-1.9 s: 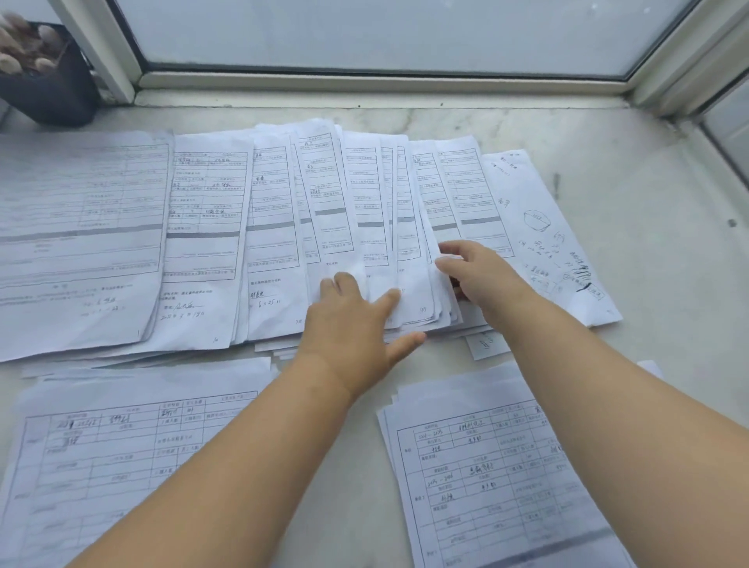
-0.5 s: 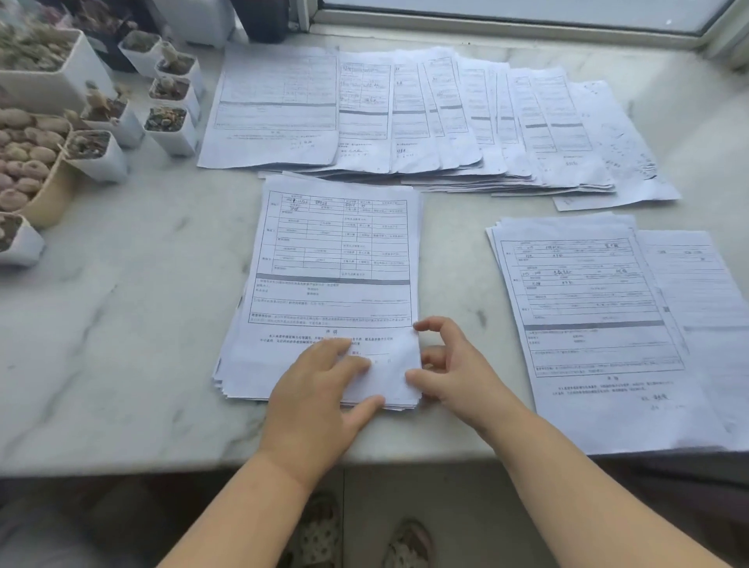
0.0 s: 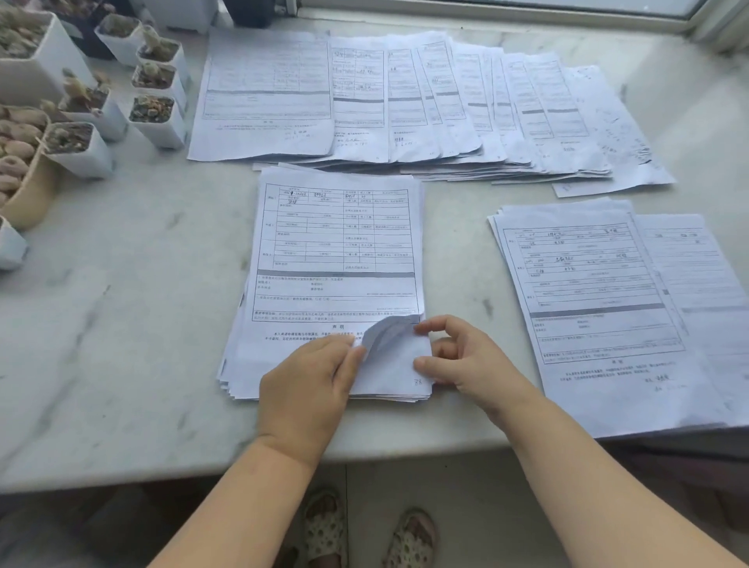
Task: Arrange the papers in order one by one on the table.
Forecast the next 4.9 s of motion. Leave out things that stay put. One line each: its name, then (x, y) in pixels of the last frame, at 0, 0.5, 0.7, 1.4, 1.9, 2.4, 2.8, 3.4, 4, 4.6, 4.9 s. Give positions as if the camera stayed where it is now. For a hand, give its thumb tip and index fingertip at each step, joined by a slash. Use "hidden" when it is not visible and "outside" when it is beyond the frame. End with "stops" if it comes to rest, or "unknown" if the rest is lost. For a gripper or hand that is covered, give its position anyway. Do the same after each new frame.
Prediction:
printed paper form: (332, 281) (332, 281) (332, 282) (334, 275) (323, 239) (650, 69) outside (673, 80) (643, 86) (640, 131) (642, 205)
paper with scribbles: (609, 129) (609, 129) (609, 129) (609, 129) (609, 129) (609, 129) (609, 129) (609, 129) (608, 129) (597, 113) (615, 130)
left hand: (357, 344)/(358, 356) (355, 349)/(357, 359) (357, 352)/(357, 365) (353, 340)/(338, 371) (358, 364)/(367, 327) (591, 150)/(599, 125) (610, 179)/(610, 155) (612, 185)/(616, 148) (634, 143)/(621, 161) (645, 130)/(627, 129) (648, 187)/(633, 181)
right hand: (418, 363)/(415, 337) (407, 348)/(415, 335) (399, 351)/(398, 362) (405, 329)/(396, 357) (406, 320)/(421, 326) (712, 170)/(717, 163) outside (700, 124)/(708, 115) (683, 134)/(688, 122) (713, 140)/(700, 150) (668, 148)/(651, 165)

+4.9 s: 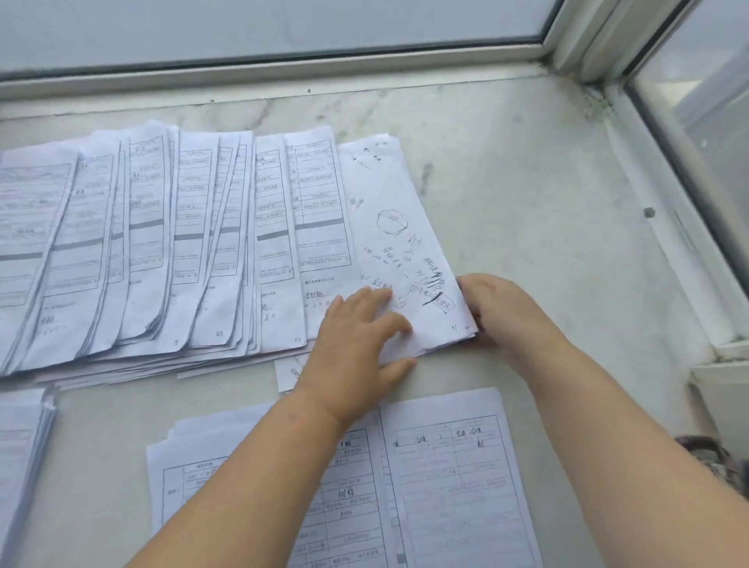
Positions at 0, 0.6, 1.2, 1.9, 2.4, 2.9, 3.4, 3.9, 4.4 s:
printed paper form: (16, 480) (16, 480) (16, 480) (34, 490) (49, 479) (51, 475) (47, 477) (46, 484) (32, 513)
paper with scribbles: (398, 246) (427, 220) stops
left hand: (414, 355)/(406, 335) (85, 510)/(106, 494) outside outside outside outside outside outside outside
right hand: (457, 280)/(442, 300) (261, 487)/(250, 509) outside outside outside outside outside outside outside

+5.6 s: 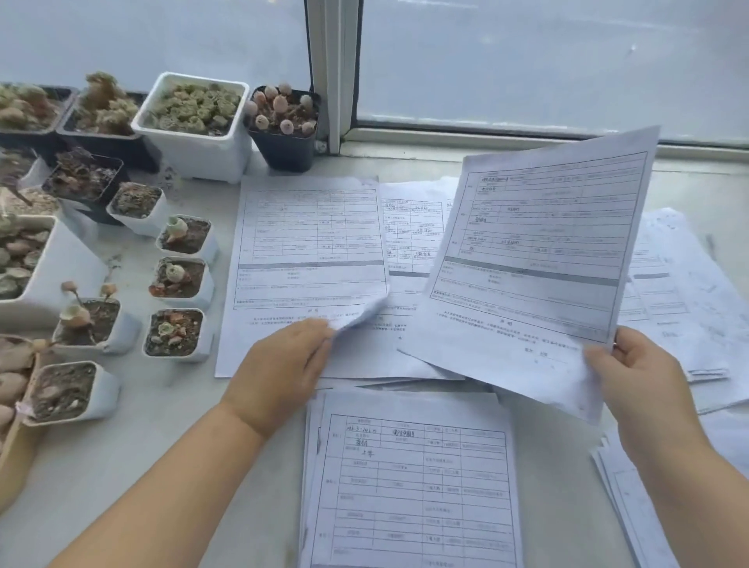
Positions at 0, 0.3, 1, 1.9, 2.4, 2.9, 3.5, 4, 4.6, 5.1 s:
printed paper form: (532, 269) (473, 265) (413, 257) (394, 342) (395, 327) hidden hidden hidden hidden hidden
printed paper form: (415, 504) (415, 504) (415, 504) (415, 504) (415, 504) (415, 504) (415, 504) (394, 522) (393, 510) (391, 501)
left hand: (331, 343)/(331, 346) (309, 320)/(294, 337) (342, 348)/(317, 312) (299, 369)/(327, 332) (318, 374)/(324, 329) outside outside outside outside outside
right hand: (589, 354)/(569, 336) (534, 338)/(512, 320) (444, 316)/(423, 300) (377, 316)/(366, 313) (391, 315)/(383, 321) outside outside outside outside outside

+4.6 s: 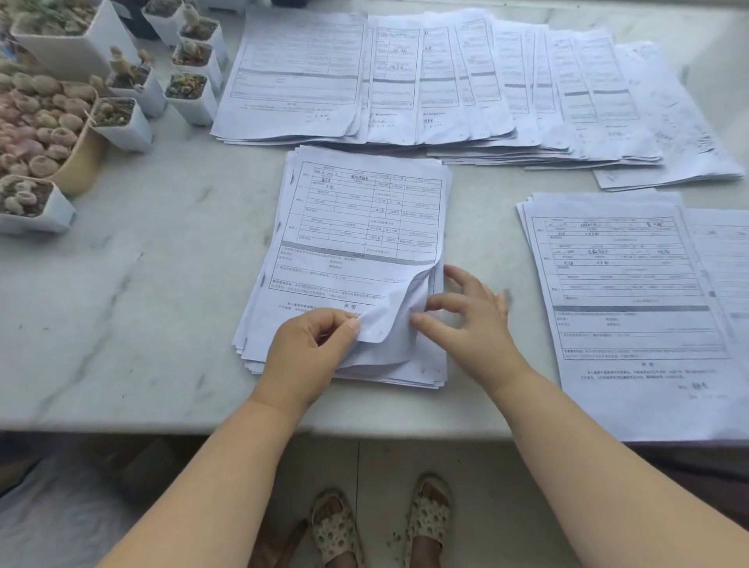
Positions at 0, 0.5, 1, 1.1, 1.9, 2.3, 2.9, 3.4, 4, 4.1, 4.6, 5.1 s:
printed paper form: (355, 258) (354, 257) (355, 255) (353, 256) (352, 253) (353, 255) (414, 201) (554, 15) (458, 24) (454, 30) (418, 30) (427, 8)
left hand: (360, 322)/(359, 338) (365, 370)/(375, 358) (378, 356)/(387, 351) (364, 328)/(364, 338) (356, 324)/(347, 315) (384, 347)/(363, 300) (363, 279)/(367, 257) (360, 125)/(336, 89) (364, 132)/(375, 128) (389, 157)/(384, 135) (381, 123)/(381, 121) (396, 126)/(388, 119)
right hand: (403, 317)/(415, 313) (422, 334)/(439, 343) (429, 339)/(434, 347) (427, 332)/(438, 346) (433, 340)/(436, 343) (408, 296)/(412, 308) (501, 262)/(478, 233) (526, 74)/(542, 69) (457, 81)/(452, 66) (458, 88)/(452, 73) (435, 91)/(420, 78) (433, 73)/(427, 55)

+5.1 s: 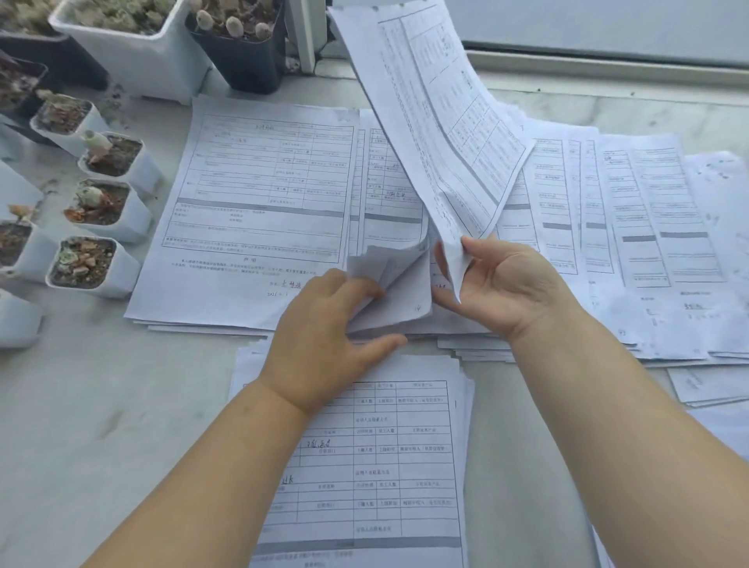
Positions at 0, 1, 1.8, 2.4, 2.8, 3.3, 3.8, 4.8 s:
printed paper form: (442, 141) (451, 148) (395, 90) (400, 205) (429, 291) hidden hidden hidden
printed paper form: (363, 480) (363, 480) (363, 480) (363, 480) (363, 480) (363, 480) (365, 461) (357, 456)
printed paper form: (389, 220) (390, 222) (375, 290) (355, 181) (388, 215) stops
left hand: (394, 327)/(384, 299) (350, 271)/(328, 314) (339, 316)/(355, 267) (317, 282)/(337, 217) (398, 330)/(391, 295) (338, 534)/(359, 509) outside outside
right hand: (450, 241)/(442, 216) (453, 244)/(447, 223) (451, 227)/(450, 187) (428, 262)/(405, 250) (454, 255)/(439, 254) outside outside outside

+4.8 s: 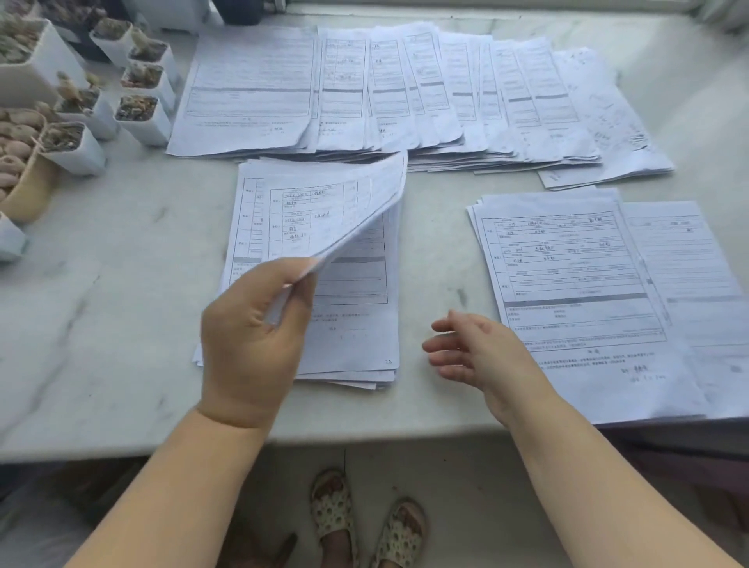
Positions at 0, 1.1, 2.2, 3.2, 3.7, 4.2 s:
printed paper form: (328, 223) outside (697, 291) stops
printed paper form: (339, 305) (339, 305) (339, 305) (307, 266) stops
left hand: (310, 272)/(321, 270) (696, 426)/(680, 358) (721, 394)/(704, 359) (355, 379)/(353, 346) (340, 343)/(345, 348) (343, 355)/(341, 348)
right hand: (446, 310)/(432, 328) outside outside (395, 332)/(385, 344) (394, 338)/(384, 341) (376, 330)/(393, 313)

